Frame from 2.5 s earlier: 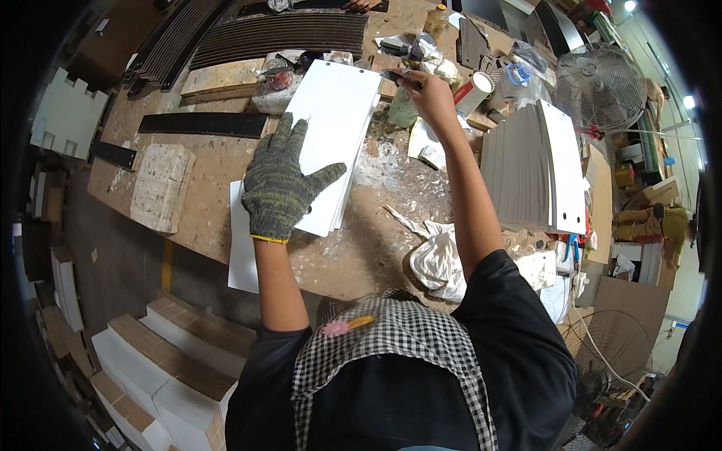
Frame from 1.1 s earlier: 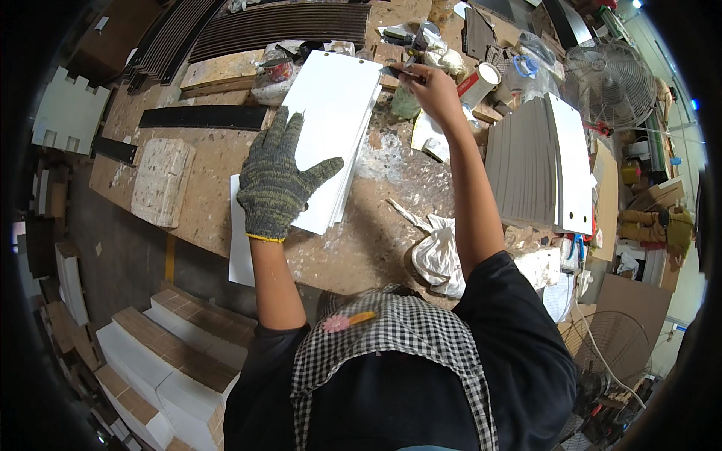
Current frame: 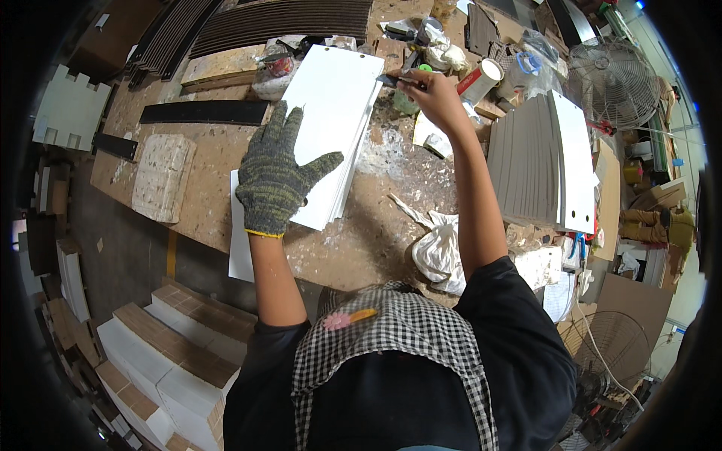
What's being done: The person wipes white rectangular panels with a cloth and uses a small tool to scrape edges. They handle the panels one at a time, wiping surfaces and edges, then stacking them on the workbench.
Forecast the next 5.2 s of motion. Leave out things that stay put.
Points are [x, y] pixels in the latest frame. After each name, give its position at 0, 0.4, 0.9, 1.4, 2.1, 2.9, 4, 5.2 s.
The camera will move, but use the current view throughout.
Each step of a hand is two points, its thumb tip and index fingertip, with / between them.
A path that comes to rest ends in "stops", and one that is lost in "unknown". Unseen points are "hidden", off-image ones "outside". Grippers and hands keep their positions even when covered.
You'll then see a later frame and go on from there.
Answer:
small metal scraper blade: [389, 80] [391, 75] [389, 78] [385, 86] [377, 106] [381, 104] [375, 120] [375, 113]
right hand: [399, 85]/[402, 79] [397, 78]/[401, 74] [393, 86]/[397, 86] [393, 94]/[393, 90] [386, 106]/[385, 102] [392, 109]/[389, 100] [386, 121]/[386, 118] [387, 119]/[386, 112]

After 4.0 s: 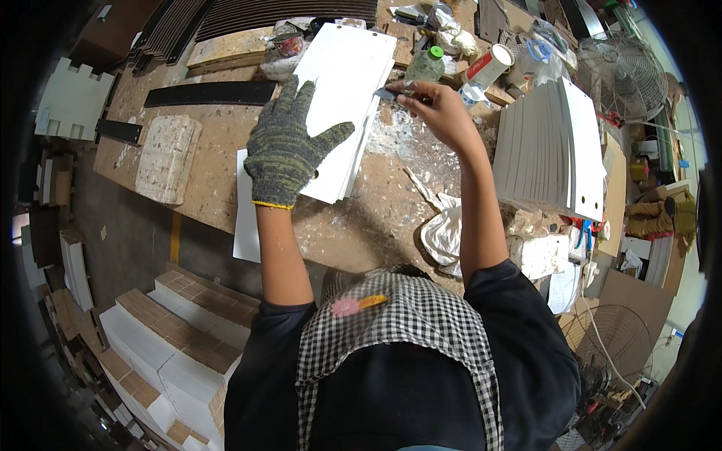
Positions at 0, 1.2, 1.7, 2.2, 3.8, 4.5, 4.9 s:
small metal scraper blade: [388, 95] [389, 88] [383, 103] [388, 103] [536, 241] [537, 265] [537, 265]
right hand: [398, 98]/[398, 96] [399, 96]/[398, 90] [396, 108]/[389, 99] [399, 107]/[393, 97] [532, 249]/[534, 246] [446, 133]/[450, 119] [449, 123]/[451, 108]

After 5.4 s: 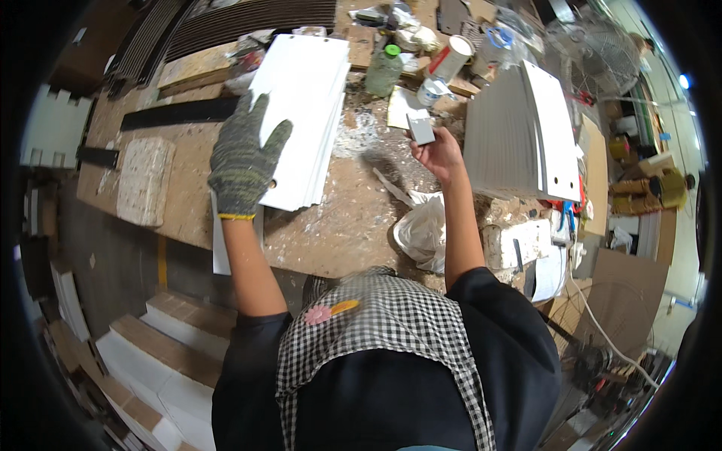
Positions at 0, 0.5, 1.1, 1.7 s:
small folded white pad: [421, 127] [309, 183] [319, 126] [293, 229]
left hand: [286, 128]/[258, 98] [286, 121]/[265, 92] [285, 121]/[264, 91] [184, 126]/[193, 102]
right hand: [433, 128]/[411, 124] [337, 188]/[317, 171] [340, 138]/[334, 106] [327, 226]/[310, 208]

